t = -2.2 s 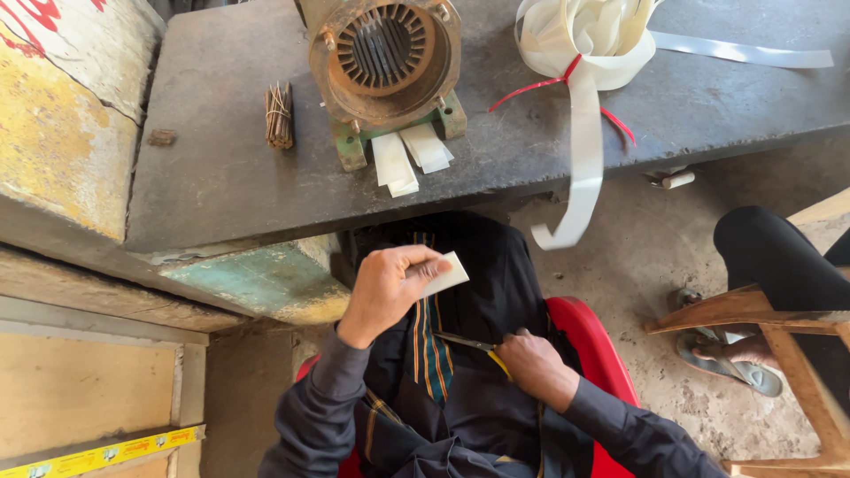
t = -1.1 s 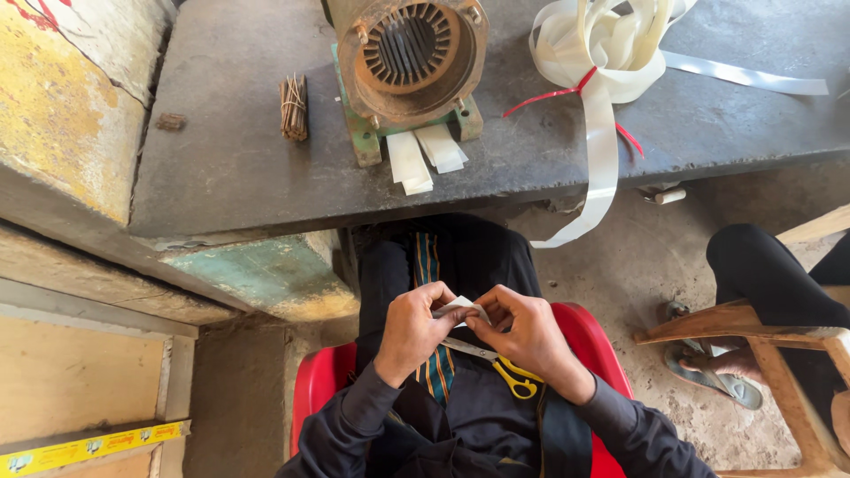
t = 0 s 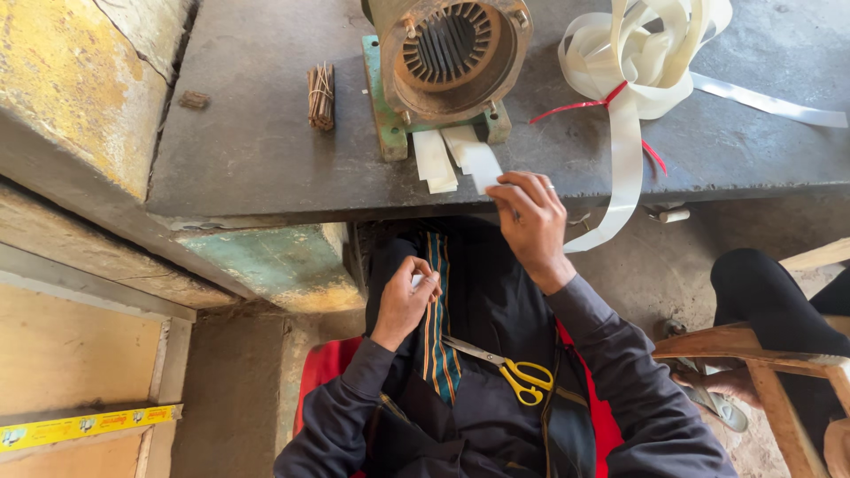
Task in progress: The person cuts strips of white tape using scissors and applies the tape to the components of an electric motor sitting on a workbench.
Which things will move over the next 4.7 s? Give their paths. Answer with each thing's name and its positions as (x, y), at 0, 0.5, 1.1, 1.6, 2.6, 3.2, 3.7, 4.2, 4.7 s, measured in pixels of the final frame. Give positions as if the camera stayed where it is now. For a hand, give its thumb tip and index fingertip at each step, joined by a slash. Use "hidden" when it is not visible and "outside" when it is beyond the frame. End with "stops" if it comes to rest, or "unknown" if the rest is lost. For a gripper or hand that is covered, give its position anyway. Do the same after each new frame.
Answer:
coil of white tape with red tie: (630, 57) (630, 57) (630, 57) (630, 57) (633, 67) (632, 63) (623, 70) (619, 80) (608, 84)
short white tape strip: (418, 280) (416, 290) (420, 311) (473, 324) (391, 283) (545, 417) (527, 353) (622, 119) (630, 108)
short white tape strip: (482, 167) (463, 146) (462, 156) stops
left hand: (435, 274)/(432, 277) (434, 279)/(435, 282) (431, 275)/(439, 273) (482, 334)/(489, 341) (427, 316)/(439, 316) (554, 465)/(548, 464) (538, 383)/(544, 375) (608, 143)/(618, 116) (611, 126)/(612, 122)
right hand: (495, 194)/(494, 189) (472, 174)/(469, 171) (489, 201)/(479, 201) (566, 267)/(569, 251) (602, 330)/(586, 317) (611, 129)/(651, 92) (618, 154)/(626, 132) (661, 159)/(659, 155) (644, 155)/(651, 140)

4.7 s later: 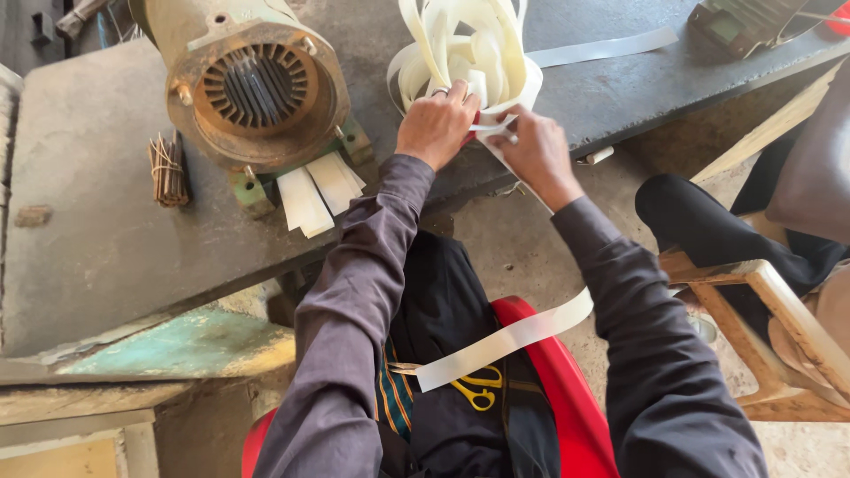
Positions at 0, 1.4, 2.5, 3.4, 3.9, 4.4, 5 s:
coil of white tape with red tie: (467, 64) (504, 140) (499, 337) (521, 300) (507, 317) (584, 257) (448, 344)
short white tape strip: (475, 90) (524, 169) (504, 404) (345, 317) (404, 302) (288, 411) (391, 337)
left hand: (464, 113)/(464, 108) (528, 198)/(527, 150) (499, 424)/(493, 344) (378, 329)/(372, 303) (388, 320)/(387, 300) (307, 419)/(298, 420) (425, 377)/(407, 313)
right hand: (504, 132)/(506, 114) (551, 218)/(566, 156) (533, 407)/(517, 344) (566, 315)/(570, 261) (557, 343)/(556, 281) (635, 256)/(650, 214) (481, 400)/(465, 303)

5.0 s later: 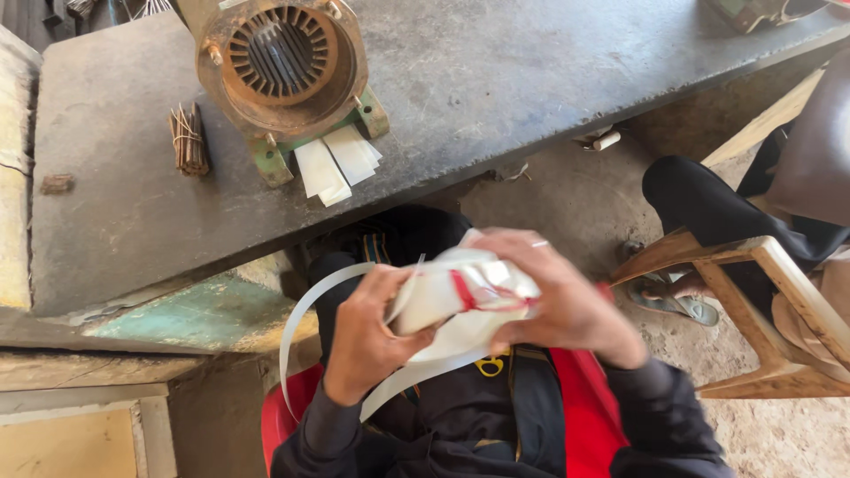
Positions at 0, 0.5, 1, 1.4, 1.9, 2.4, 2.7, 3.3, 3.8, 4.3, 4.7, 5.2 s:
coil of white tape with red tie: (458, 303) (446, 313) (438, 327) (442, 323) (452, 315) (455, 309) (525, 249) (462, 282) (539, 249) (555, 194) (542, 165) (675, 104)
short white tape strip: (405, 289) (358, 285) (414, 304) (420, 297) (393, 295) (377, 329) (140, 320) (409, 292) (310, 341) (220, 385) (497, 316) (335, 378)
left hand: (438, 328)/(421, 267) (406, 327)/(387, 279) (433, 345)/(421, 289) (455, 344)/(427, 278) (437, 335)/(419, 280) (401, 337)/(383, 290) (209, 327)/(195, 294) (448, 313)/(415, 257) (198, 374)/(183, 341) (259, 379)/(260, 348) (524, 333)/(520, 307) (344, 398)/(345, 395)
right hand: (492, 348)/(478, 256) (524, 305)/(513, 293) (464, 313)/(458, 285) (460, 332)/(450, 278) (491, 312)/(479, 264) (500, 308)/(492, 263) (573, 241)/(583, 202) (517, 285)/(498, 233) (591, 235)/(588, 190) (604, 152)/(619, 125) (625, 76)/(623, 83) (843, 25)/(841, 21)

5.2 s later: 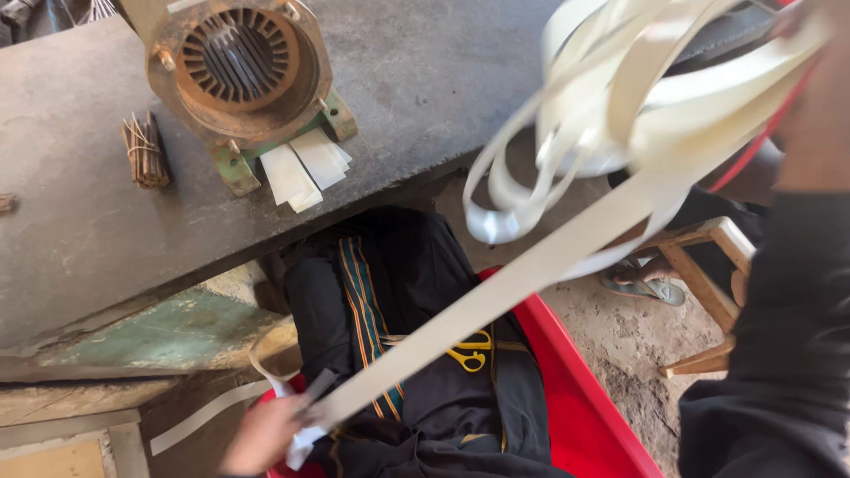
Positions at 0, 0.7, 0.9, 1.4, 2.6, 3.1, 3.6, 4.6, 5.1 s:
coil of white tape with red tie: (637, 100) (605, 26) (433, 39) (355, 3) (379, 9) (374, 5) (376, 8) (387, 37) (382, 38)
short white tape strip: (316, 389) (291, 384) (337, 334) (400, 307) (425, 347) (418, 355) (409, 336) (278, 385) (365, 357)
left hand: (327, 409)/(328, 406) (346, 401)/(347, 386) (384, 356)/(387, 337) (427, 325)/(428, 317) (442, 373)/(438, 353) (440, 379)/(431, 360) (435, 360)/(430, 339) (303, 413)/(294, 387) (361, 377)/(352, 362)
right hand: (786, 21)/(784, 17) (570, 54)/(572, 17) (546, 62)/(542, 21) (471, 171)/(469, 134) (447, 285)/(424, 257) (538, 28)/(540, 26) (453, 257)/(431, 229) (477, 272)/(459, 244) (408, 418)/(355, 342)

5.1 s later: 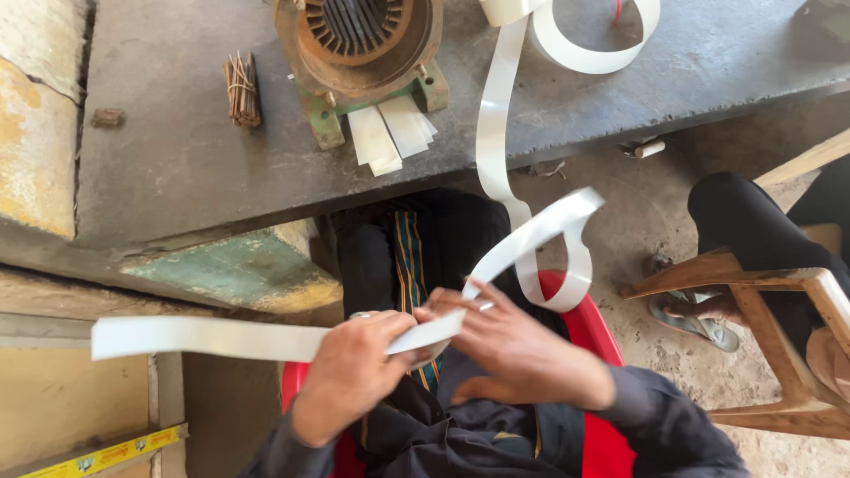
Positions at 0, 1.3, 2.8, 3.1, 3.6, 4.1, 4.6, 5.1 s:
short white tape strip: (428, 332) (446, 162) (474, 191) stops
left hand: (422, 350)/(413, 334) (438, 163)/(452, 142) (471, 174)/(496, 160) (474, 174)/(500, 157) stops
right hand: (458, 400)/(423, 315) (485, 262)/(479, 246) (484, 240)/(470, 237) stops

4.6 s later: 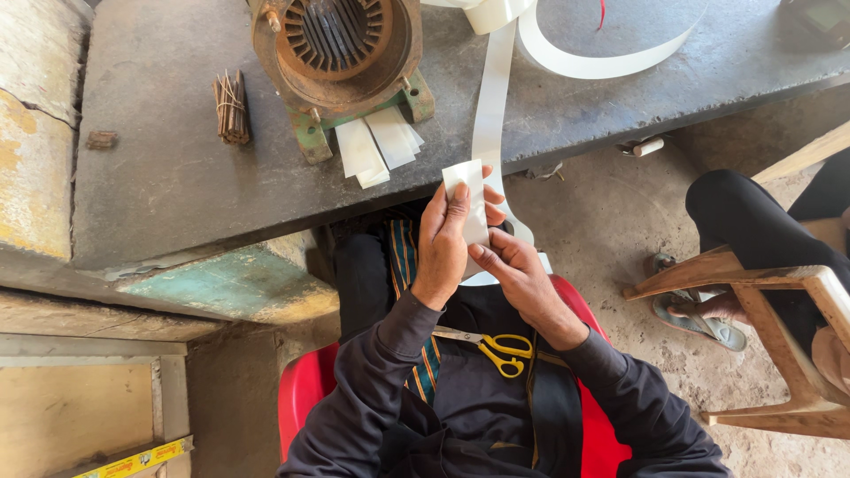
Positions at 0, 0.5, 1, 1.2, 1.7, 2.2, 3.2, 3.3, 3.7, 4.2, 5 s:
yellow-handled scissors: (483, 341) (483, 341) (483, 341) (483, 341) (483, 341) (483, 341) (486, 352) (484, 351) (500, 336) (501, 331) (495, 352)
short white tape strip: (466, 199) (466, 200) (452, 198) (441, 201) (393, 257) (444, 252) (445, 249) (445, 252) (362, 281) (365, 282) (447, 248)
left hand: (459, 186)/(488, 169) (457, 186)/(488, 169) (445, 178)/(472, 165) (430, 177)/(456, 162) (477, 258)/(479, 231) (442, 241)/(439, 242) (441, 235)/(436, 234) (440, 236)/(435, 237) (453, 249)/(446, 247) (453, 254)/(448, 247) (442, 237)/(435, 235)
right hand: (476, 249)/(462, 245) (478, 249)/(464, 249) (470, 258)/(460, 257) (467, 258)/(457, 256) (490, 267)/(485, 254) (508, 315)/(507, 305) (520, 408)/(470, 356) (521, 412)/(470, 352) (547, 396)/(483, 339) (550, 380)/(487, 336) (520, 408)/(490, 344)

